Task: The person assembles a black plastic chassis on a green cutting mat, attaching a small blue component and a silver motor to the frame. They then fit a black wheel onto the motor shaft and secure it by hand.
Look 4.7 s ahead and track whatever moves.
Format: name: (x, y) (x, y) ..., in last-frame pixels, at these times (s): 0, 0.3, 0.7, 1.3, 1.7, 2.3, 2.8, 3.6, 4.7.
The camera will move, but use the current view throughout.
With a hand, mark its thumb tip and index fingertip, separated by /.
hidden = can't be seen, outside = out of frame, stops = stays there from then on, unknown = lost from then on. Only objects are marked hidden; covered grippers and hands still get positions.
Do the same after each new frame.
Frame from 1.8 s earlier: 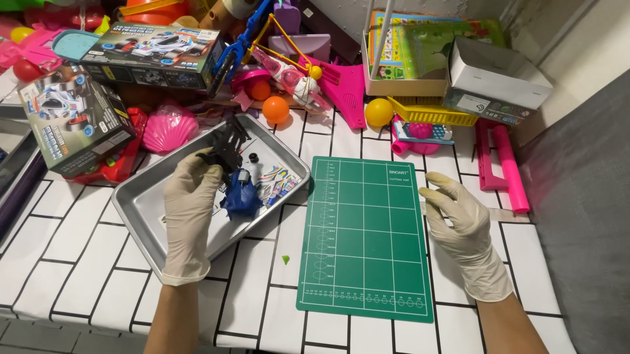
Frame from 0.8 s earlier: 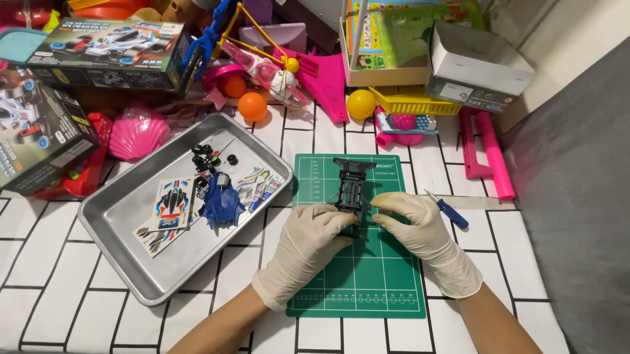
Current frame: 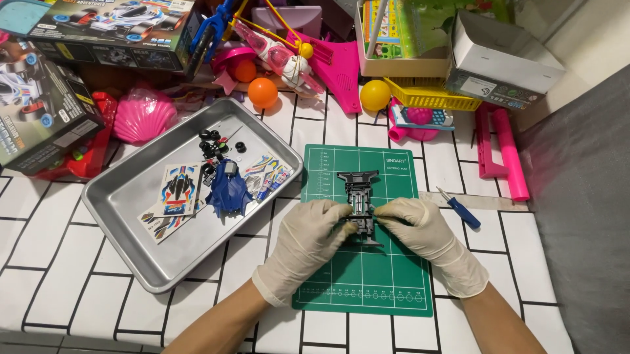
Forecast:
blue toy car body shell: (228, 190) (228, 190) (228, 190) (228, 190) (228, 190) (228, 190) (228, 190) (230, 191) (154, 188)
left hand: (357, 225)/(353, 209) (342, 220)/(346, 203) (342, 219)/(349, 210) (341, 219)/(348, 213) (339, 219)/(346, 214) (339, 220)/(346, 215) (332, 204)/(333, 196) (217, 187)/(210, 165) (217, 179)/(213, 167)

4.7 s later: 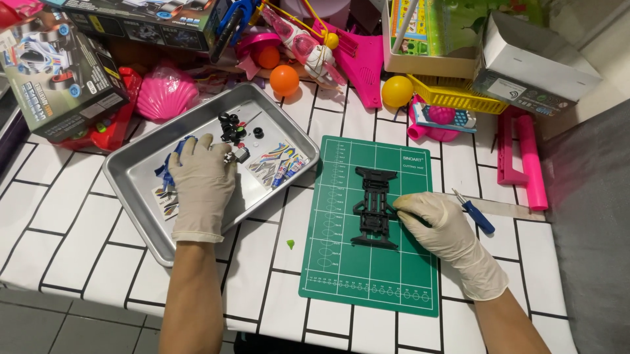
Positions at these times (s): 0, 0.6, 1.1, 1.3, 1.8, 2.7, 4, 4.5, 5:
small silver motor: (240, 154) (259, 167) stops
small black plastic motor mount: hidden hidden hidden (238, 155) (279, 177) (368, 225) (372, 220) stops
left hand: (233, 163)/(230, 150) (223, 170)/(235, 152) (233, 171)/(237, 148) (244, 162)/(246, 133) (333, 201)/(343, 153) (367, 234)/(380, 192) (366, 246)/(374, 195) stops
right hand: (398, 210)/(396, 209) (397, 210)/(395, 209) (398, 211)/(397, 210) (398, 210)/(395, 209) (392, 212)/(391, 211) (378, 224)/(375, 230) (386, 214)/(382, 211) (386, 211)/(381, 213) (386, 209)/(382, 212)

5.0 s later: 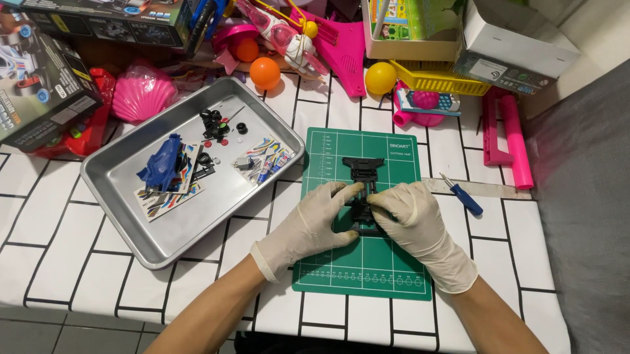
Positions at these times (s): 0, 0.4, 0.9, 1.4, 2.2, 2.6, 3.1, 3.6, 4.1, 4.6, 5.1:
left hand: (356, 236)/(362, 182) (355, 236)/(362, 183) (357, 235)/(362, 196) (356, 236)/(361, 200) (355, 231)/(356, 204) (355, 231)/(347, 221) stops
right hand: (374, 198)/(370, 202) (372, 196)/(367, 205) (372, 198)/(367, 205) (376, 199)/(370, 208) (371, 206)/(365, 205) (374, 207)/(367, 202) (373, 211)/(365, 202) (381, 201)/(376, 192) (373, 204)/(370, 192) stops

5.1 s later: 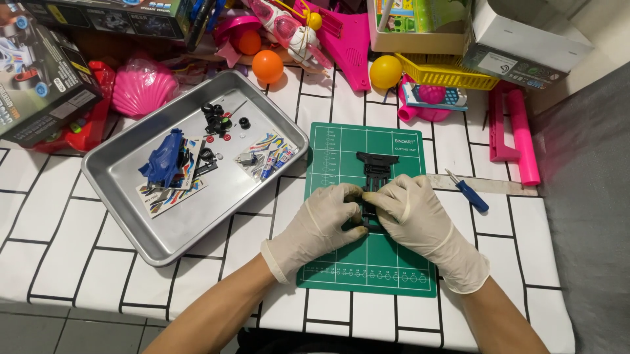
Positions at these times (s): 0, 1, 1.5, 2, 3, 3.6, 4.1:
left hand: (364, 227)/(353, 220) (362, 228)/(354, 223) (363, 230)/(355, 223) (364, 230)/(357, 223) (364, 206)/(366, 201) (371, 236)/(370, 189) (366, 230)/(367, 190)
right hand: (381, 201)/(368, 200) (383, 201)/(368, 191) (384, 205)/(369, 183) (386, 197)/(374, 178) (374, 207)/(372, 194) (389, 203)/(383, 200) (384, 201)/(379, 199)

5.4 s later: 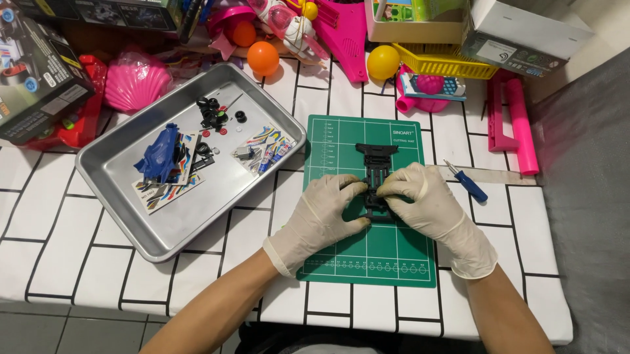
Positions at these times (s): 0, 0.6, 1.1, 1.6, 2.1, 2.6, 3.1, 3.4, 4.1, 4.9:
left hand: (366, 220)/(365, 188) (367, 220)/(366, 188) (367, 220)/(366, 189) (368, 220)/(365, 189) (367, 221)/(365, 188) (367, 220)/(365, 187) (368, 221)/(364, 188) (360, 219)/(358, 183) (354, 226)/(357, 186) (354, 223)/(357, 187)
right hand: (385, 193)/(378, 196) (382, 192)/(381, 193) (382, 198)/(379, 198) (381, 198)/(375, 198) (377, 193)/(380, 195) (383, 197)/(386, 199) (391, 189)/(382, 183) (384, 190)/(373, 182) stops

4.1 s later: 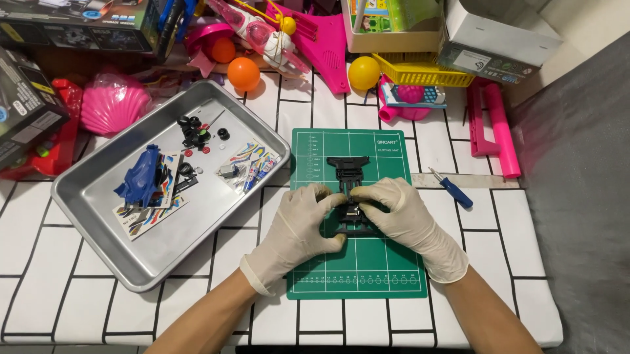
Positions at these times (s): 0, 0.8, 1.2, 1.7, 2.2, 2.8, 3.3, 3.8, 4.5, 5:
black plastic chassis: (350, 196) (351, 195) (350, 195) (348, 196) (347, 192) (350, 194) (352, 198) (349, 204) (350, 207) (351, 210)
small black plastic motor mount: (352, 212) (353, 211) (351, 212) (349, 213) (349, 210) (351, 210) (352, 213) (351, 222) (351, 226) (352, 228)
left hand: (342, 239)/(343, 198) (342, 236)/(342, 199) (341, 240)/(341, 202) (341, 238)/(342, 204) (340, 237)/(338, 196) (339, 240)/(340, 201) (339, 245)/(342, 205) (342, 248)/(340, 209) (342, 250)/(340, 213) (343, 253)/(344, 217)
right hand: (362, 203)/(351, 195) (362, 200)/(354, 195) (361, 201)/(353, 197) (360, 201)/(353, 198) (359, 200)/(350, 194) (362, 202)/(354, 196) (361, 205)/(355, 200) (363, 212)/(355, 206) (360, 215)/(355, 210) (360, 216)/(356, 213)

